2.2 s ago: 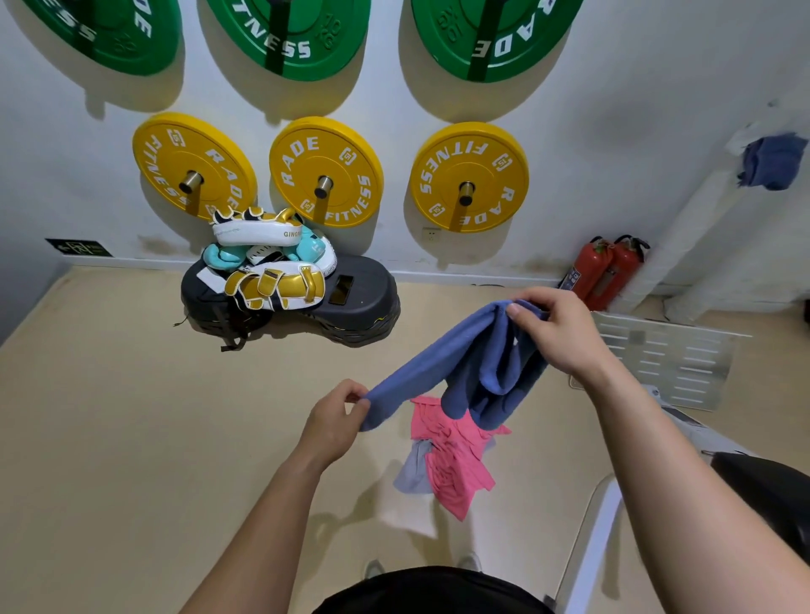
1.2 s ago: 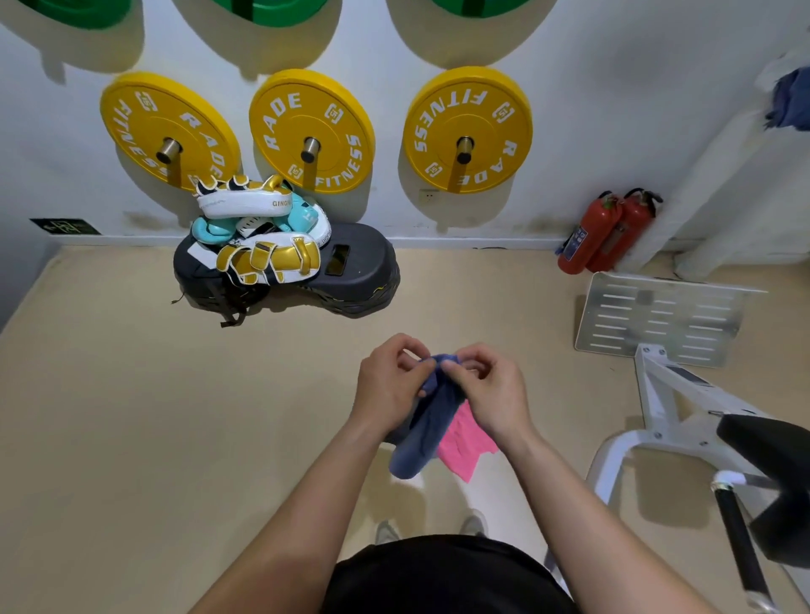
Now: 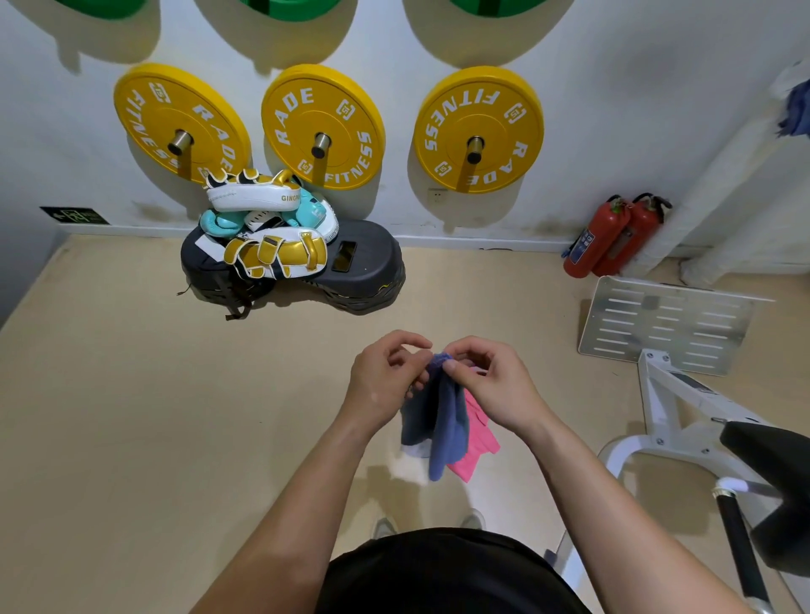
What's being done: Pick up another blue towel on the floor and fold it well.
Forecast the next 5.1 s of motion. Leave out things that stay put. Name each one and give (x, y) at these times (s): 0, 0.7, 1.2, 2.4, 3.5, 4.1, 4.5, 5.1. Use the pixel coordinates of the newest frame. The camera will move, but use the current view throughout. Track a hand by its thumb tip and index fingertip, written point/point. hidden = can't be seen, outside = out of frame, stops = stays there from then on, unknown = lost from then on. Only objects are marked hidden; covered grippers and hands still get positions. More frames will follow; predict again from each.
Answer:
blue towel: (439, 413) (448, 352) (444, 367) (435, 373) (428, 398) (446, 364) (443, 370) (431, 351)
left hand: (426, 355)/(430, 351) (385, 391)/(390, 389) (336, 381)/(349, 373) (333, 325)/(337, 333) (425, 367)/(431, 359) (406, 368)/(416, 339) (392, 352)/(386, 341) (423, 324)/(413, 285)
right hand: (447, 362)/(441, 363) (488, 280)/(482, 280) (539, 308)/(535, 310) (554, 325)/(545, 327) (438, 367)/(434, 359) (463, 338)/(454, 336) (489, 333)/(483, 334) (480, 335)/(466, 311)

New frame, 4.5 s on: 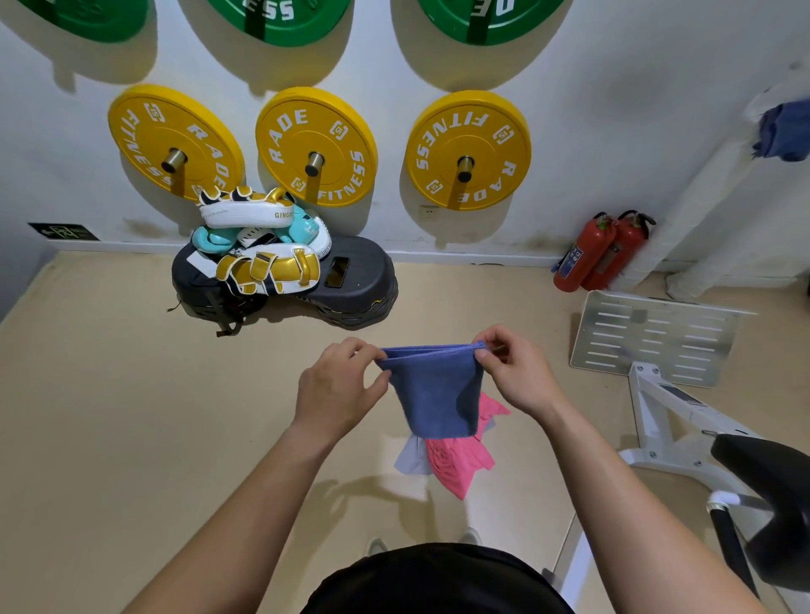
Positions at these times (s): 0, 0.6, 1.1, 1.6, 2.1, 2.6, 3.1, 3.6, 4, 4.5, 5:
blue towel: (437, 389) (424, 370) (431, 352) (460, 319) (429, 356) (440, 395) (440, 396) (443, 381) (441, 373) (525, 352) (709, 272)
left hand: (386, 371)/(380, 360) (417, 344)/(406, 305) (426, 359)/(414, 328) (392, 374)/(386, 383) (324, 326)/(326, 342) (379, 349)/(376, 371) (437, 362)/(436, 375) (420, 372)/(428, 357) (419, 346)/(414, 335) (529, 347)/(519, 330) (695, 237)/(696, 230)
right hand: (482, 351)/(476, 352) (473, 353)/(459, 330) (417, 292)/(422, 295) (486, 231)/(512, 234) (512, 305)/(513, 318) (498, 350)/(500, 368) (446, 374)/(435, 370) (449, 364)/(441, 358) (487, 358)/(465, 353) (536, 369)/(537, 346) (734, 271)/(738, 271)

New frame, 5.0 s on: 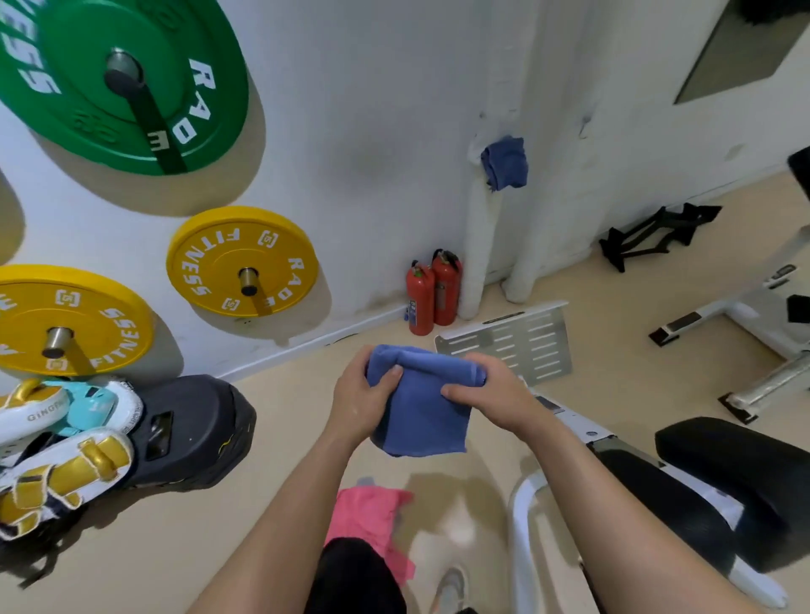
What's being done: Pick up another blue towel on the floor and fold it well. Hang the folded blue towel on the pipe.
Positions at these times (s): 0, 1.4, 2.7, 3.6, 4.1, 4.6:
blue towel: (424, 401) (580, 137) (589, 129) stops
left hand: (398, 367)/(396, 359) (568, 133)/(558, 133) (568, 132)/(567, 128) (589, 139)/(583, 126) (581, 141)/(581, 130) (581, 135)/(581, 126)
right hand: (443, 393)/(453, 385) (591, 140)/(596, 146) (597, 134)/(593, 127) (595, 134)/(589, 129) (585, 147)/(588, 136) (588, 144)/(591, 131)

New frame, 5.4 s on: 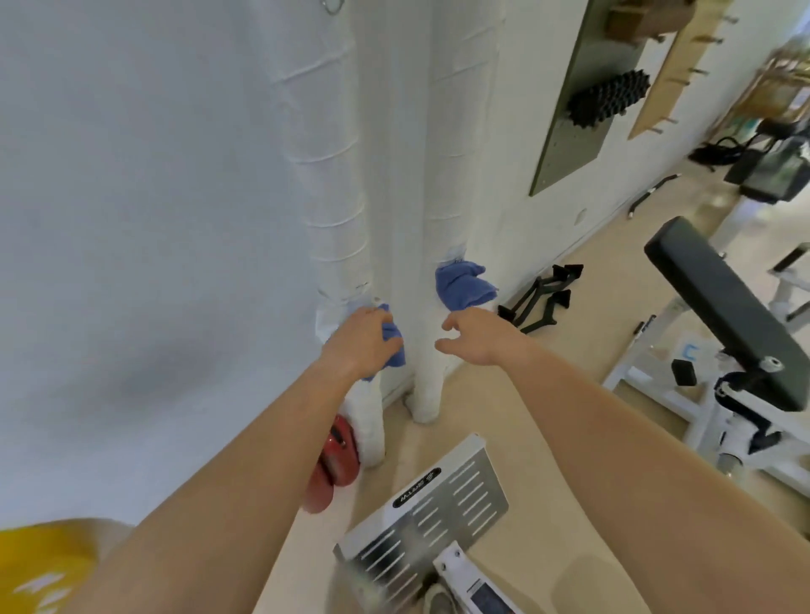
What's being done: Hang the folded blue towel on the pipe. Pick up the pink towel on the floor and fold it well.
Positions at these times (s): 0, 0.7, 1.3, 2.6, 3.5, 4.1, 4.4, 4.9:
left hand: (393, 341)/(387, 347) outside outside outside outside unknown
right hand: (436, 343)/(444, 327) outside outside outside outside unknown

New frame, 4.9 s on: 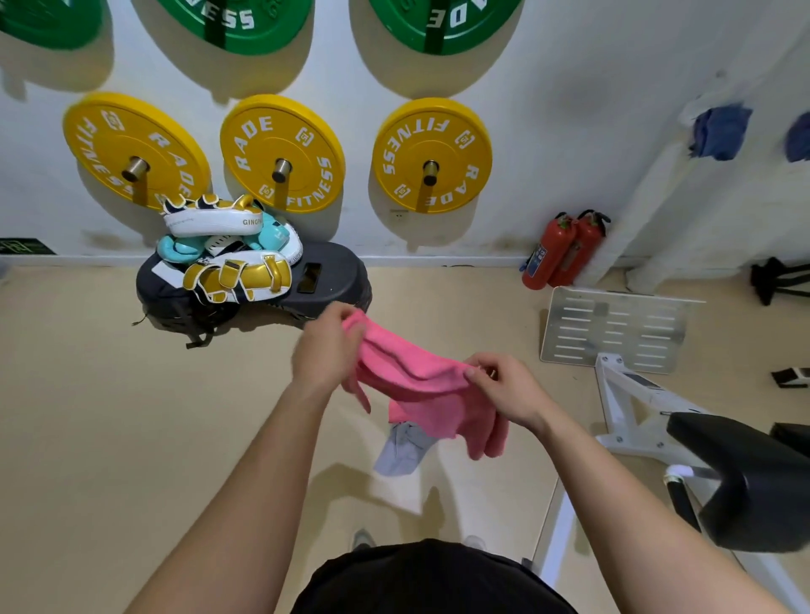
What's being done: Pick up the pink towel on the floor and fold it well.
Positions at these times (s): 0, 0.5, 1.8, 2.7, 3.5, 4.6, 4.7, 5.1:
pink towel: (428, 386) (431, 403) (428, 395) (448, 397) (456, 411) (412, 392) stops
left hand: (360, 322)/(355, 314) (411, 341)/(415, 343) (417, 368)/(420, 361) (438, 358)/(444, 351) (434, 368)/(447, 359) (334, 324)/(343, 314) (331, 327)/(341, 318) (327, 323)/(336, 315)
right hand: (467, 370)/(467, 383) (440, 363)/(450, 371) (472, 396)/(438, 381) (454, 356)/(448, 361) (445, 363)/(446, 372) (495, 407)/(486, 403) (494, 407)/(475, 415) (480, 403)/(489, 407)

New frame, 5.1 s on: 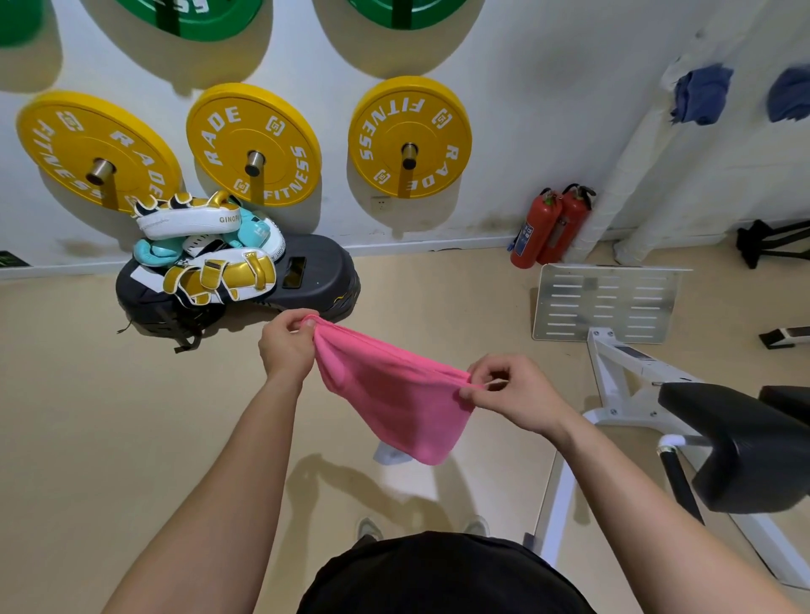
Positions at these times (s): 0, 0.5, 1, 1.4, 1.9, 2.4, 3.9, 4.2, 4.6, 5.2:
pink towel: (396, 390) (434, 350) (464, 373) (433, 343) (437, 373) (446, 373) (449, 368) (441, 393) (462, 347) (439, 356)
left hand: (306, 323)/(315, 314) (330, 341)/(341, 331) (353, 346)/(369, 344) (336, 326)/(345, 317) (375, 328)/(372, 327) (445, 356)/(447, 352) (448, 349)/(454, 344) (430, 333)/(427, 335) (449, 380)/(435, 382) (340, 353)/(349, 356)
right hand: (466, 395)/(475, 398) (524, 331)/(522, 334) (521, 309)/(516, 310) (508, 320)/(513, 325) (506, 332)/(512, 342) (452, 354)/(443, 350) (450, 374)/(439, 343) (432, 353)/(435, 346) (449, 273)/(439, 269) (530, 310)/(528, 314)

